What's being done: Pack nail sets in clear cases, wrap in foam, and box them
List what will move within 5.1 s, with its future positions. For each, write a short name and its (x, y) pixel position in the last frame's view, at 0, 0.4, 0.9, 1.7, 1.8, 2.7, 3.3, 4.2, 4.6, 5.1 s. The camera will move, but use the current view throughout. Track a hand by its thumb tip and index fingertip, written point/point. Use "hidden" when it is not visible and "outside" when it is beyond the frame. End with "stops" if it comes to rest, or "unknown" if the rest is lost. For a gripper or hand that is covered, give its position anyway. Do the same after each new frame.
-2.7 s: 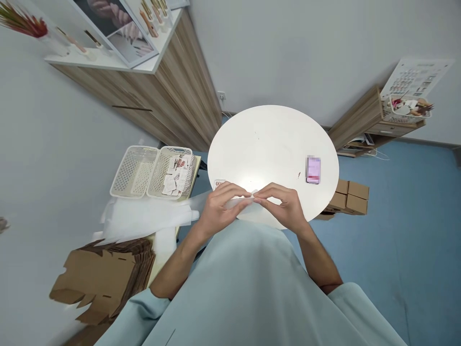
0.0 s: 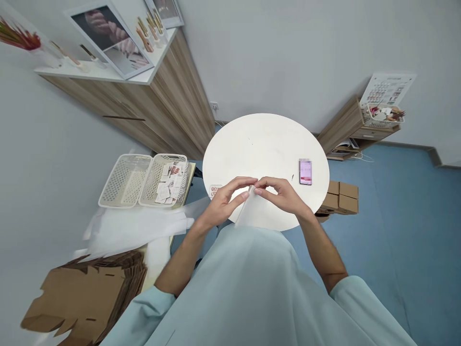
white foam sheet: (249, 205) (253, 211) (253, 221) (258, 215) (259, 217) (251, 229) (248, 229) (254, 226) (257, 225) (260, 225)
left hand: (250, 193)/(256, 182) (254, 195)/(254, 198) (257, 203)/(254, 209) (258, 195)/(255, 203) (257, 196)/(255, 203) (255, 211)/(250, 217) (252, 209)/(247, 217) (257, 210)/(253, 215) (263, 217)/(252, 220) (268, 217)/(254, 220)
right hand: (256, 191)/(253, 193) (258, 196)/(256, 197) (256, 205)/(256, 207) (258, 196)/(260, 202) (260, 195)/(261, 201) (253, 211)/(259, 219) (252, 211)/(255, 217) (259, 209)/(260, 214) (263, 209)/(264, 213) (265, 213)/(264, 218)

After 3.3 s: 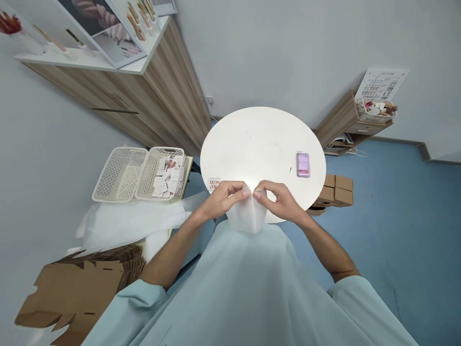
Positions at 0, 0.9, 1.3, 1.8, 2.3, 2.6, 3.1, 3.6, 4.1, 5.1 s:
white foam sheet: (249, 212) (256, 210) (258, 209) (261, 209) (264, 212) (263, 211) (261, 207) (264, 213) (261, 206) (260, 218)
left hand: (254, 193)/(248, 202) (258, 194)/(254, 201) (264, 200)/(253, 205) (269, 200)/(255, 205) (268, 202)/(260, 208) (265, 200)/(258, 206) (263, 196)/(260, 204) (263, 208)/(256, 212) (262, 195)/(258, 202) (261, 210)/(255, 214)
right hand: (254, 194)/(256, 201) (260, 193)/(261, 199) (264, 193)/(264, 198) (266, 199)/(264, 203) (267, 203)/(266, 206) (266, 200)/(266, 204) (265, 194)/(266, 199) (261, 206)/(265, 210) (267, 196)/(269, 202) (261, 210)/(266, 214)

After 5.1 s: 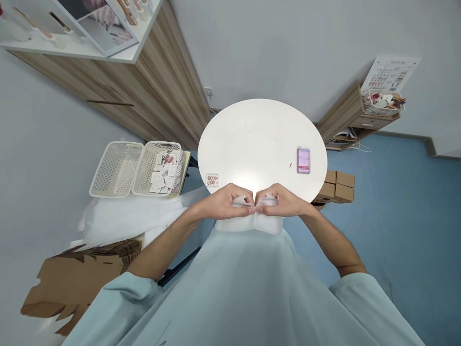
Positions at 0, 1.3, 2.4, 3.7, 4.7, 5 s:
white foam sheet: (256, 218) (255, 219) (264, 214) (253, 196) (125, 214) (127, 201)
white foam offcut: hidden hidden hidden (203, 183) (51, 234) (28, 231)
right hand: (257, 210)/(262, 214) (258, 207)/(263, 211) (263, 207)/(269, 209) (238, 182)/(241, 183) (91, 198)/(111, 199) (102, 174)/(123, 181)

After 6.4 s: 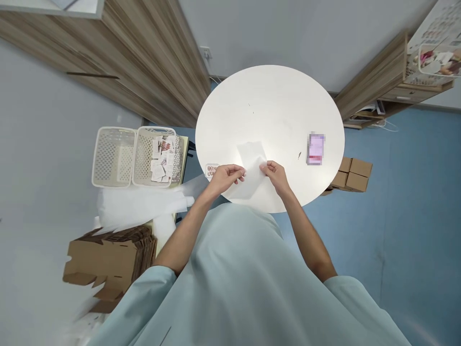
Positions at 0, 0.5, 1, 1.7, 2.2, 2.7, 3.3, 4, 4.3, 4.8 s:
white foam sheet: (252, 169) (254, 167) (246, 167) (221, 163) (244, 156) (252, 159) (257, 166) (257, 164) (248, 163) (247, 165)
clear case of red nails: (212, 170) (212, 170) (212, 170) (212, 170) (212, 170) (216, 166) (238, 176) (248, 179) hidden hidden
left hand: (247, 171)/(245, 174) (256, 172)/(253, 175) (234, 167)/(233, 171) (222, 162)/(225, 166) (231, 168)/(234, 167) (221, 171)/(220, 161) (234, 183)/(239, 169) (243, 185)/(249, 172) (236, 174)/(237, 174) (236, 178)/(237, 179)
right hand: (260, 165)/(261, 165) (255, 175)/(253, 178) (261, 171)/(260, 175) (218, 175)/(224, 172) (259, 162)/(259, 165) (267, 164)/(267, 167) (270, 177)/(279, 173) (257, 184)/(257, 187) (241, 184)/(241, 187) (241, 183)/(244, 183)

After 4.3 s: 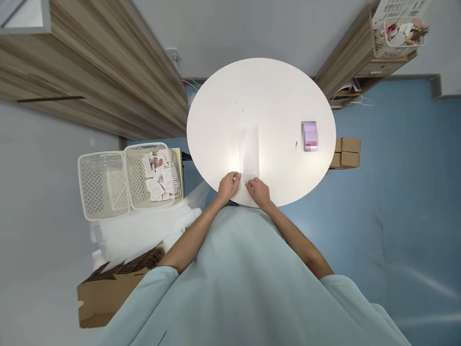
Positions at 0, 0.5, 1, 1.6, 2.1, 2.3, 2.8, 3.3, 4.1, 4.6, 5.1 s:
left hand: (240, 175)/(240, 174) (240, 178)/(241, 180) (240, 178)/(240, 175) (247, 189)/(254, 177) (248, 185)/(253, 176) (247, 182)/(250, 173) (243, 169)/(238, 162) (245, 167)/(247, 161) (247, 184)/(246, 175) (243, 169)/(242, 172) (244, 170)/(250, 161)
right hand: (247, 183)/(247, 187) (246, 182)/(249, 182) (253, 178)/(257, 177) (256, 177)/(257, 178) (261, 184)/(254, 175) (259, 179)/(255, 172) (255, 168)/(256, 167) (252, 169)/(250, 164) (254, 184)/(252, 176) (255, 168)/(256, 165) (252, 174)/(249, 165)

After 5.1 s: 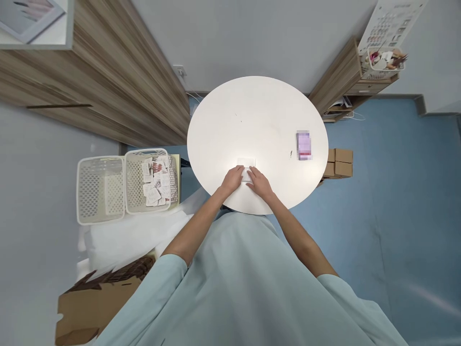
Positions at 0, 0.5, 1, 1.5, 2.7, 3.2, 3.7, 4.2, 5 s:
white foam sheet: (246, 170) (246, 187) (247, 177) (244, 181) (221, 194) (216, 197) stops
flat cardboard box blank: (94, 309) (94, 309) (94, 309) (94, 309) (94, 309) (94, 309) (104, 317) (100, 316) outside
left hand: (241, 177)/(247, 169) (244, 196)/(245, 186) (244, 180)/(240, 182) (239, 180)/(231, 178) (208, 209)/(202, 205) (139, 306)/(133, 302) (143, 309)/(142, 301) (130, 316)/(139, 304) outside
right hand: (249, 181)/(246, 172) (249, 197)/(247, 187) (252, 175)/(252, 171) (249, 187)/(249, 181) (219, 210)/(218, 201) (158, 280)/(157, 268) (137, 312)/(135, 303) (137, 319)/(133, 315) (145, 320)/(138, 318)

